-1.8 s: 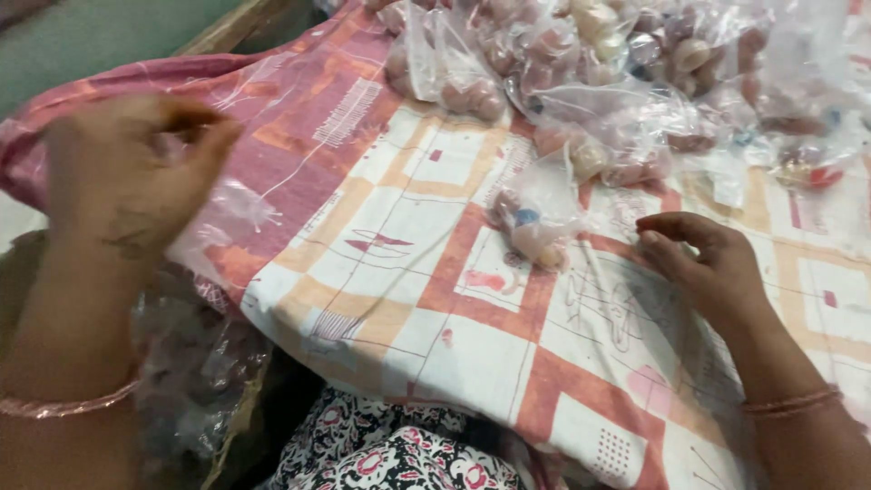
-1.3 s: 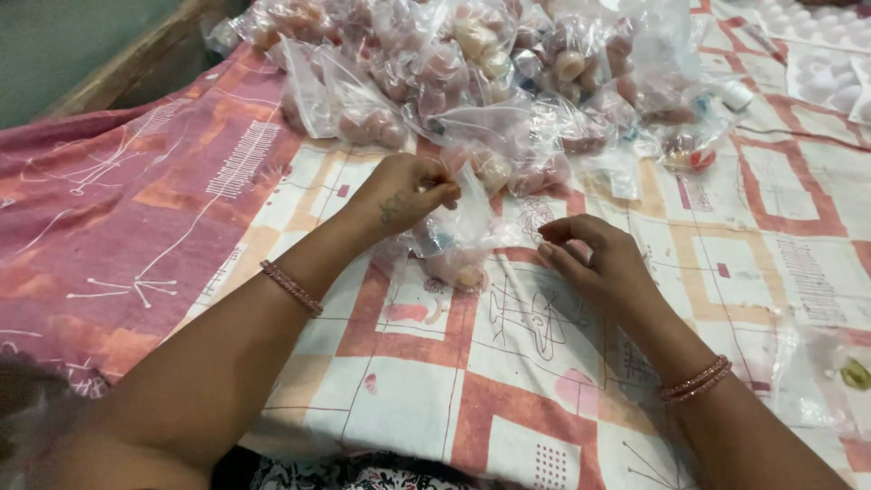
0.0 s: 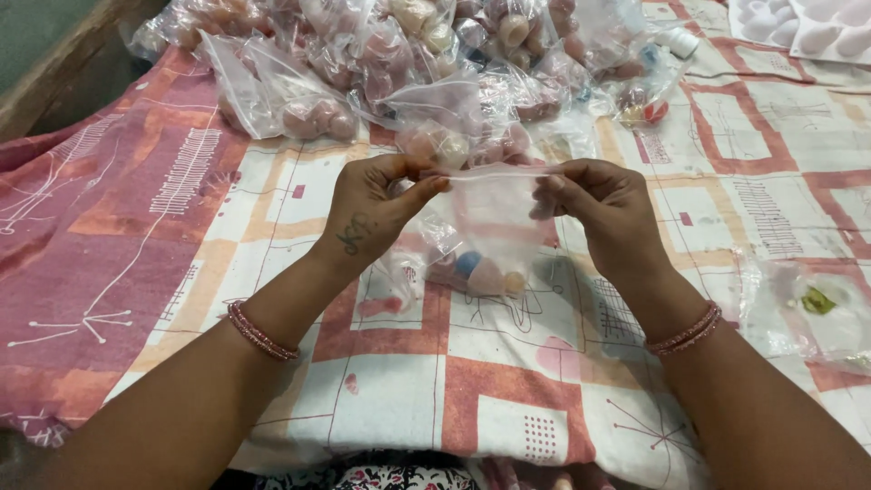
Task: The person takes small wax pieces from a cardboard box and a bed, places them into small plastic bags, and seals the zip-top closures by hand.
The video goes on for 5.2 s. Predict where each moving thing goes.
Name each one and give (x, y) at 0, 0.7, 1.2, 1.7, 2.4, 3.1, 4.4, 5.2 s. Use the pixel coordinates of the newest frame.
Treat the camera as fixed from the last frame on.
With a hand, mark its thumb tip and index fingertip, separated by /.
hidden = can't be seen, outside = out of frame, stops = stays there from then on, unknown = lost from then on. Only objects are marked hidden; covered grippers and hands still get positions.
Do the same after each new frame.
zip bag with blue, pink and cream wax pieces: (493, 238) (492, 254) (491, 257) (490, 254) (490, 252) (492, 262) (487, 223) (486, 227)
crumpled empty clear plastic bag: (397, 272) (404, 285) (411, 294) hidden hidden hidden (400, 266) (395, 262)
left hand: (444, 185)/(441, 180) (467, 224)/(459, 206) (474, 223)/(466, 213) (485, 231)/(472, 181) (471, 210)/(452, 208) (488, 237)/(456, 232) (433, 182)/(434, 163) (430, 174)/(429, 168)
right hand: (555, 183)/(544, 183) (530, 219)/(529, 205) (519, 231)/(524, 220) (511, 222)/(521, 215) (527, 206)/(543, 203) (501, 221)/(514, 212) (543, 190)/(537, 170) (540, 184)/(544, 180)

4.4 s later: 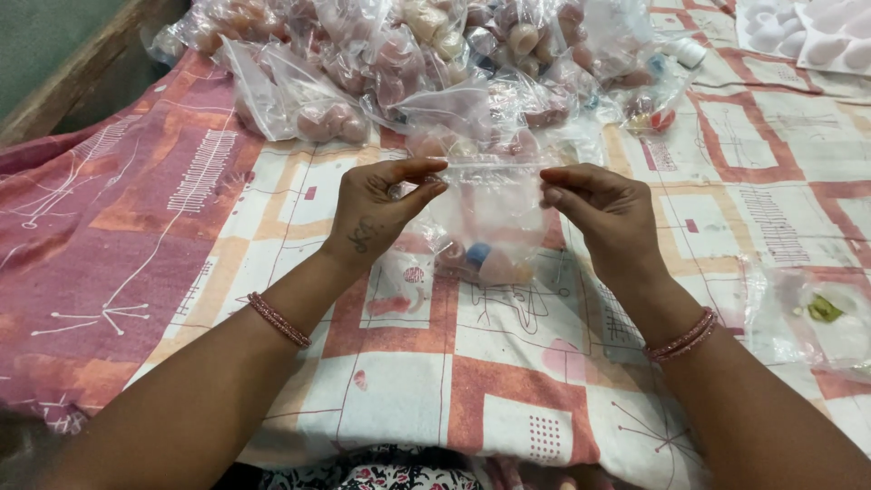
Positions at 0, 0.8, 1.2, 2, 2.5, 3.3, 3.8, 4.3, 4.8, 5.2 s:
zip bag with blue, pink and cream wax pieces: (495, 229) (494, 233) (495, 231) (497, 224) (494, 221) (483, 236) (483, 247) (422, 204) outside hidden
crumpled empty clear plastic bag: (408, 269) (404, 266) (408, 260) (411, 260) (413, 261) (400, 273) (398, 296) (115, 443) outside outside
left hand: (443, 188)/(444, 169) (440, 180)/(440, 174) (437, 184)/(443, 173) (444, 190)/(444, 184) (449, 207)/(453, 177) (432, 217)/(441, 212) (466, 245)/(462, 219) (381, 204)/(375, 208) outside outside
right hand: (551, 197)/(545, 177) (548, 192)/(552, 188) (551, 194)/(542, 184) (546, 196)/(541, 189) (545, 204)/(538, 180) (537, 212)/(530, 208) (518, 243)/(522, 237) (540, 217)/(533, 209) (519, 216)/(521, 211) (514, 233)/(512, 219)

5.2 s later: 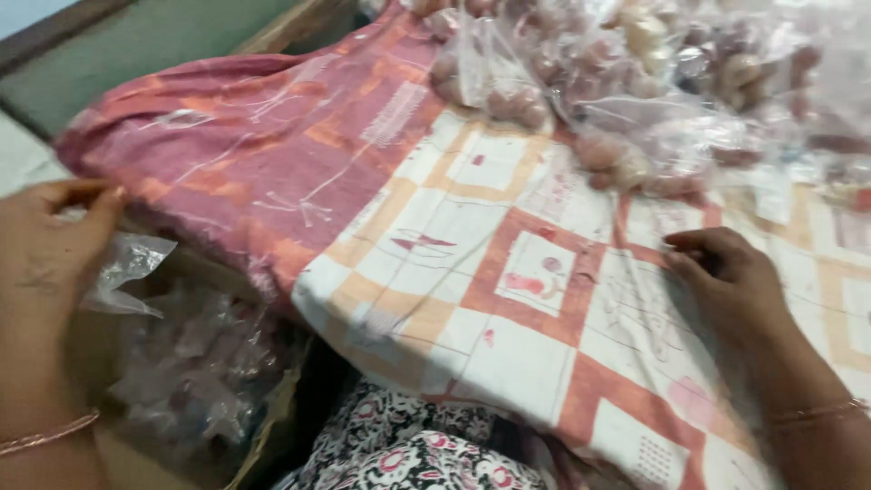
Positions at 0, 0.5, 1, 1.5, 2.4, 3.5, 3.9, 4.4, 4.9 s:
zip bag with pink and cream wax pieces: (615, 143) (615, 143) (615, 143) (615, 143) (615, 143) (615, 143) (635, 143) (704, 235) (662, 240)
crumpled empty clear plastic bag: (129, 269) (564, 204) (577, 226) (571, 217) (559, 201) (553, 190) (565, 191) (613, 236) (567, 227)
small round pinkish-brown wax piece: (599, 181) (599, 181) (623, 202) (652, 227) (772, 247) (766, 249) (766, 249) hidden hidden
left hand: (125, 194)/(114, 195) (627, 161)/(607, 153) (610, 193)/(605, 179) (652, 223)/(628, 217) (604, 155)/(612, 110) (587, 134)/(594, 115) (613, 135)/(625, 118) (713, 183)/(729, 171) (643, 188)/(639, 161)
right hand: (671, 258)/(671, 243) (672, 267)/(672, 251) (668, 265)/(667, 247) (681, 252)/(689, 220) (766, 250)/(765, 237) (741, 243)/(757, 215) (736, 247)/(755, 219) (733, 256)/(719, 238) (725, 245)/(711, 243)

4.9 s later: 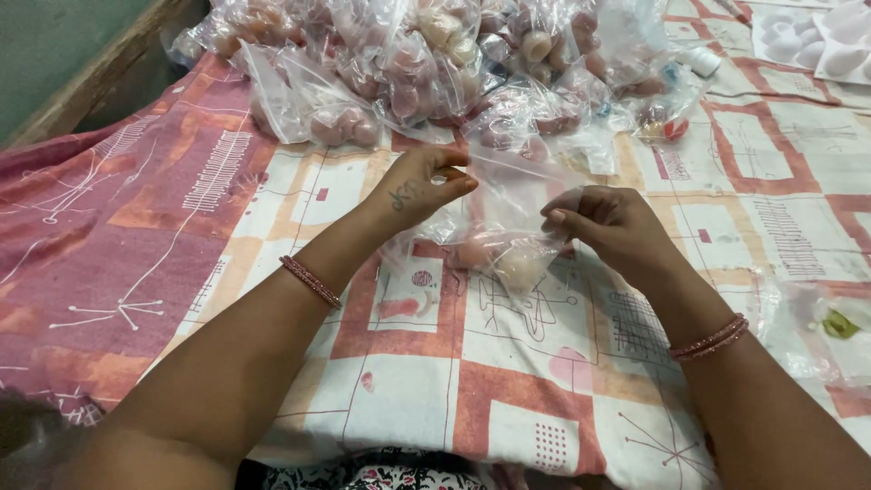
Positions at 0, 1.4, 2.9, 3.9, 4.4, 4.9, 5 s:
zip bag with pink and cream wax pieces: (512, 225) (525, 255) (529, 265) (526, 245) stops
crumpled empty clear plastic bag: (422, 238) hidden hidden (438, 244) (439, 234) (439, 242) (439, 242)
left hand: (475, 183)/(468, 157) (528, 211)/(519, 202) (521, 218)/(512, 216) (494, 191)/(475, 185) (483, 182)/(471, 171) (493, 183)/(486, 170) (492, 183)/(485, 171)
right hand: (557, 217)/(548, 218) (570, 211)/(576, 196) (542, 228)/(549, 218) (578, 202)/(585, 193) (585, 197)/(591, 191) stops

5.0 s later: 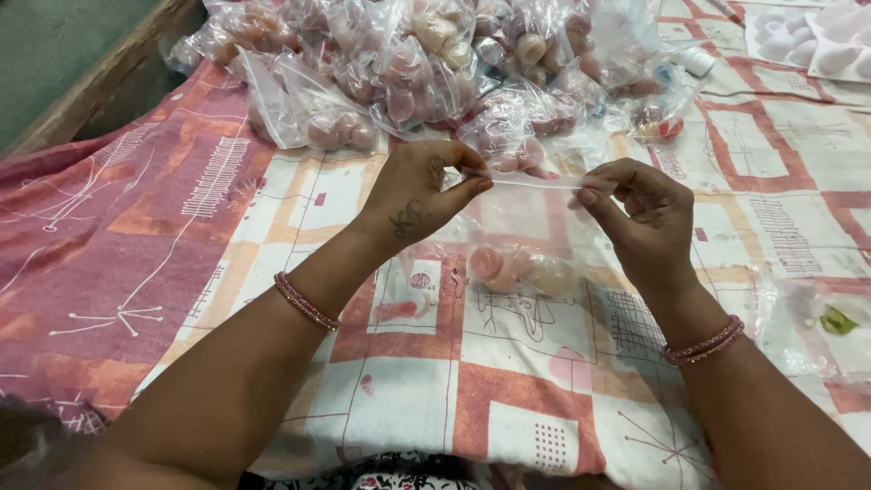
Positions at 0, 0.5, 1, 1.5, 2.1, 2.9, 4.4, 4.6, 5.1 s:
zip bag with pink and cream wax pieces: (527, 242) (522, 235) (524, 233) (523, 234) (519, 230) (516, 228) (519, 214) stops
left hand: (490, 183)/(482, 171) (483, 182)/(465, 151) (471, 163)/(460, 151) (479, 178)/(478, 168) (468, 169)/(479, 158) (472, 175)/(471, 171) (476, 189)/(481, 171) (468, 186)/(481, 178) (473, 201)/(474, 192)
right hand: (583, 195)/(586, 187) (586, 184)/(608, 173) (584, 187)/(585, 162) (586, 182)/(585, 168) (589, 182)/(580, 170) (581, 187)/(572, 184) (580, 195)/(579, 181) (582, 194)/(571, 185) (560, 211)/(558, 196)

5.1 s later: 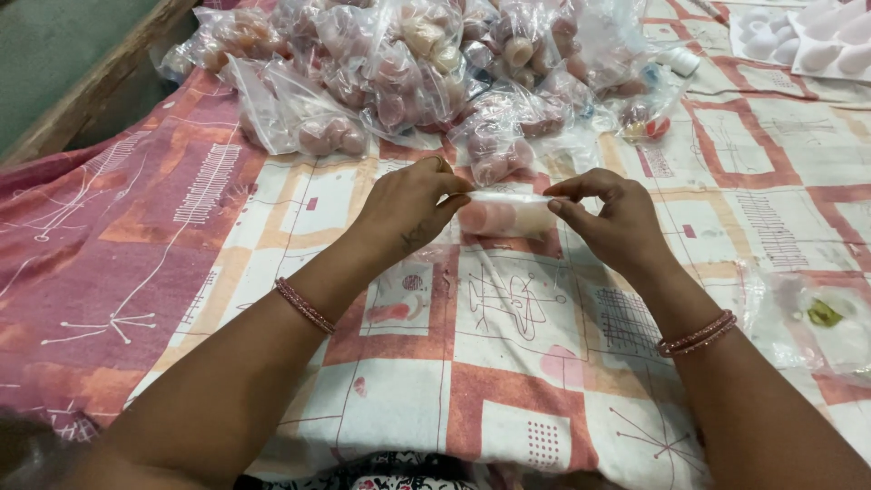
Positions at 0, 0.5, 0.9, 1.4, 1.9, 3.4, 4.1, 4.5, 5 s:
zip bag with pink and cream wax pieces: (508, 215) (507, 226) (527, 232) (250, 152) outside hidden hidden hidden hidden
zip bag with dusky pink wax pieces: (495, 147) (495, 147) (495, 147) (495, 147) (495, 147) (495, 147) (488, 142) (482, 150) (507, 236)
crumpled empty clear plastic bag: (429, 253) (428, 257) (338, 272) (149, 301) outside (480, 286) (478, 304) (453, 271) (435, 282)
left hand: (464, 201)/(465, 192) (456, 205)/(463, 184) (501, 233)/(495, 224) (193, 156)/(193, 160) outside (480, 233)/(486, 210) (490, 264)/(496, 246) (477, 229)/(474, 215) (478, 217)/(480, 198)
right hand: (551, 208)/(549, 194) (552, 216)/(551, 213) (552, 225)/(551, 220) (565, 207)/(568, 194) (575, 209)/(579, 203) (518, 237)/(518, 227) (511, 140)/(517, 126) (506, 154)/(503, 138) (559, 223)/(548, 216)

